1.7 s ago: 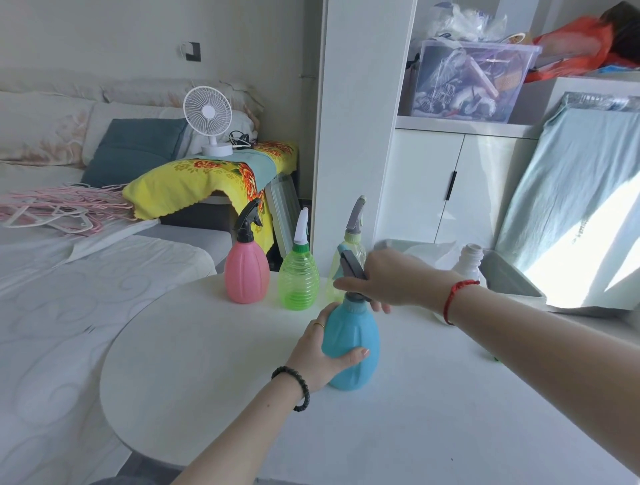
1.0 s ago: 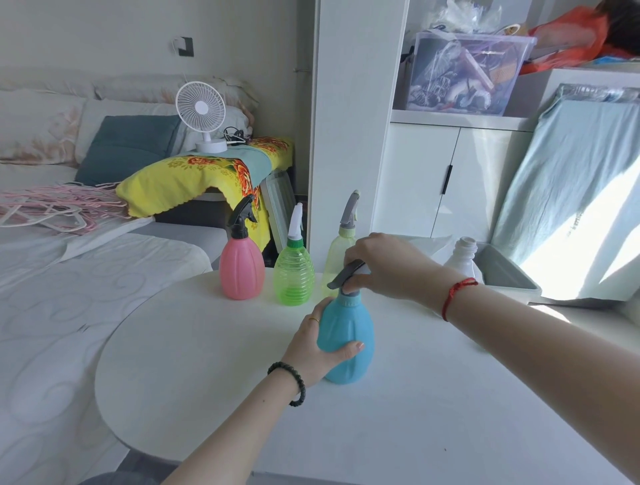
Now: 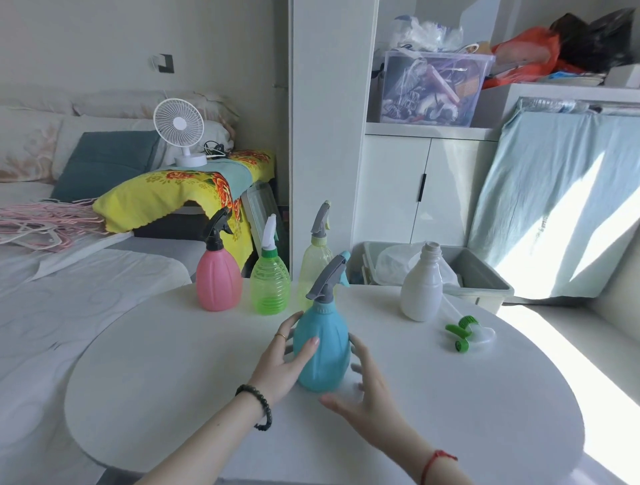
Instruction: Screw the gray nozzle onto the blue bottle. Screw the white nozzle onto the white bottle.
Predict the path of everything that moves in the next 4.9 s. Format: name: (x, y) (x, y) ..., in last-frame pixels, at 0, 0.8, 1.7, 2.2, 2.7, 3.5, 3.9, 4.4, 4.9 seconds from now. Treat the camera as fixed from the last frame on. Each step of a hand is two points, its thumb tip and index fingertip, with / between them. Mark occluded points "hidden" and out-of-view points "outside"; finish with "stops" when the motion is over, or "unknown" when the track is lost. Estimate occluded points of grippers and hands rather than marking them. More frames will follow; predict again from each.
blue spray bottle: (322, 348) (375, 280) stops
gray spray nozzle: (328, 277) (375, 235) stops
white plastic bottle: (423, 285) (423, 285) (392, 259) (335, 338) stops
white and green spray nozzle: (471, 334) (471, 334) (471, 334) (471, 334) (465, 334) (415, 168) (401, 152) (339, 257) (339, 261)
left hand: (320, 338)/(309, 308) (371, 288)/(348, 269) (350, 292)/(330, 252) (357, 356)/(336, 313) stops
right hand: (316, 397)/(344, 334) (361, 303)/(387, 277) (384, 244)/(396, 226) (347, 327)/(344, 300) (446, 351)/(457, 321) (400, 195)/(419, 210) (390, 169)/(404, 181) (331, 282)/(345, 283) (328, 286)/(326, 278)

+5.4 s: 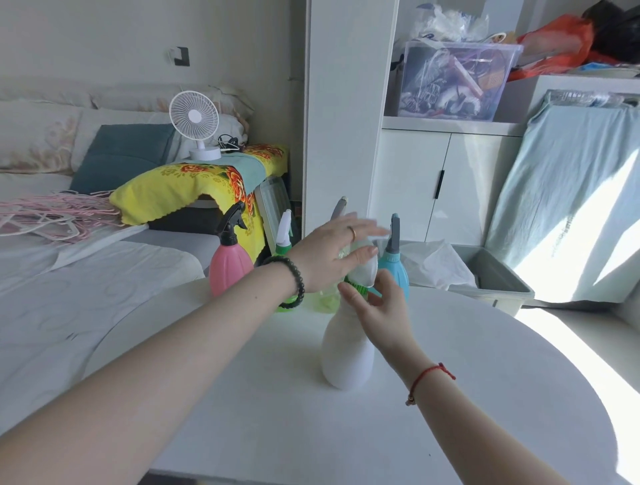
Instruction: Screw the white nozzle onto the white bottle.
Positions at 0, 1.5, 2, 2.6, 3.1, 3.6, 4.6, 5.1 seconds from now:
left hand: (373, 245)/(389, 232) (381, 253)/(395, 251) (380, 256)/(393, 250) (375, 251)/(384, 248) (377, 253)/(386, 248) (374, 253)/(384, 249) (368, 356)/(349, 308) (368, 355)/(348, 308)
right hand: (339, 283)/(351, 280) (344, 282)/(345, 284) (339, 288)/(348, 291) (334, 288)/(351, 283) (345, 284)/(346, 293) (334, 289)/(352, 288) (337, 294)/(351, 272) (341, 295)/(356, 286)

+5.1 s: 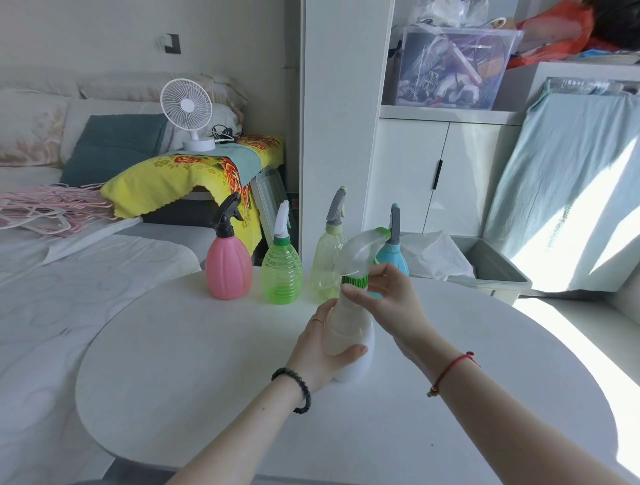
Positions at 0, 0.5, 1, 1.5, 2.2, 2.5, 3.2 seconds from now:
white plastic bottle: (349, 335) (349, 335) (349, 334) (349, 335) (351, 344) (356, 360) (447, 303)
white and green spray nozzle: (360, 255) (360, 255) (361, 256) (360, 258) (363, 264) (389, 248) (497, 234)
left hand: (369, 347)/(348, 300) (365, 346)/(346, 303) (368, 345)/(341, 299) (369, 344)/(341, 298) (378, 355)/(335, 303) (361, 370)/(352, 304) (464, 332)/(423, 274)
right hand: (341, 287)/(356, 277) (338, 289)/(367, 263) (346, 289)/(350, 269) (348, 283)/(352, 263) (345, 292)/(350, 278) (381, 285)/(363, 265) (446, 288)/(462, 274)

